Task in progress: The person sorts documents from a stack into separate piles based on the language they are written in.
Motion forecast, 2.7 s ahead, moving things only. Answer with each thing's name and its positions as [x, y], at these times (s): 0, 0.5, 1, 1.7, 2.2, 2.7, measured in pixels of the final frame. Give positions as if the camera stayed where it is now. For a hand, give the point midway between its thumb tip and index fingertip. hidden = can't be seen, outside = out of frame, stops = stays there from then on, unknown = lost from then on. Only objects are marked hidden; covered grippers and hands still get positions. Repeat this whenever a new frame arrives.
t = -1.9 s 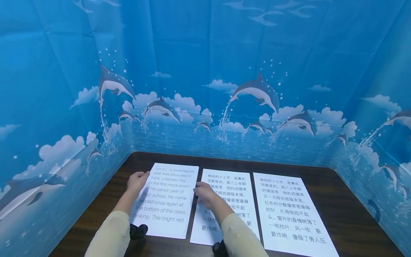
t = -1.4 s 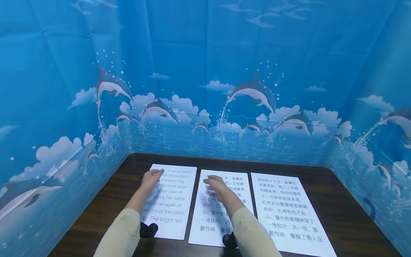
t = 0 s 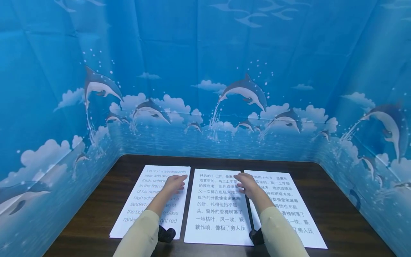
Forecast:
left hand: [179, 177] [184, 181] [185, 183] [187, 183] [187, 187] [189, 192]
right hand: [232, 176] [241, 183] [243, 187] [245, 184] [242, 184] [241, 194]

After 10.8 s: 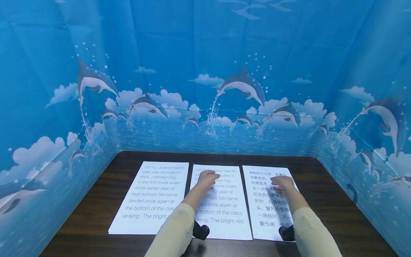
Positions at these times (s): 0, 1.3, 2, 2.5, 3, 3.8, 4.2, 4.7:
white sheet with English text: [218, 199] [218, 199] [218, 199] [218, 199] [217, 200] [212, 195] [207, 190] [196, 187]
left hand: [212, 174] [184, 180] [183, 185] [185, 185] [187, 187] [180, 184] [175, 179] [165, 176]
right hand: [271, 180] [245, 184] [241, 186] [242, 186] [237, 187] [234, 186] [230, 181] [219, 177]

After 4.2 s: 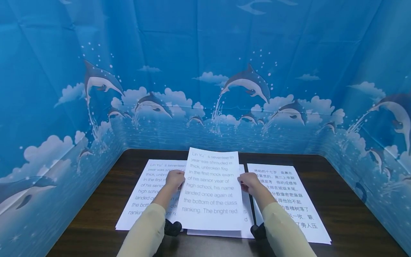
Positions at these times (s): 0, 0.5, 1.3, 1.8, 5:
white sheet with English text: [212, 188] [201, 185] [185, 185] [177, 187] [163, 193]
left hand: [180, 177] [170, 174] [153, 174] [146, 174] unknown
right hand: [234, 179] [224, 175] [208, 175] [201, 176] [192, 184]

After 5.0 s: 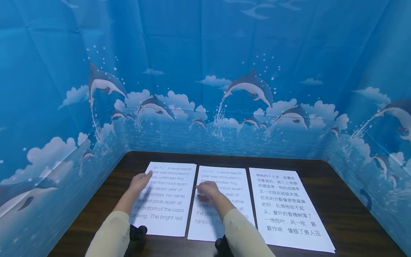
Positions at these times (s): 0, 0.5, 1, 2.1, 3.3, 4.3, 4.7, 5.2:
white sheet with English text: [223, 201] [223, 201] [223, 201] [223, 201] [223, 201] [220, 204] [220, 203] [213, 199]
right hand: [193, 187] [206, 182] [219, 180] [239, 182] [247, 188] [242, 193] [241, 193] [236, 190]

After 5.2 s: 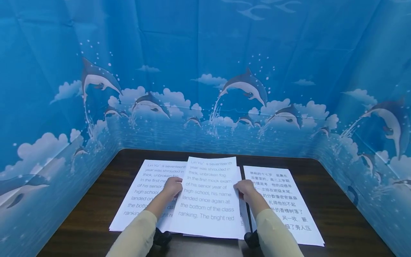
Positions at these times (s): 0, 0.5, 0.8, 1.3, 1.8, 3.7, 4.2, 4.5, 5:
white sheet with English text: [209, 196] [200, 193] [193, 192] [185, 191] [176, 190] [159, 193] stops
left hand: [177, 185] [168, 183] [162, 182] [152, 181] [143, 179] [124, 182] unknown
right hand: [231, 187] [221, 184] [215, 182] [207, 183] [200, 182] [182, 189] [183, 190] [185, 189] [194, 185]

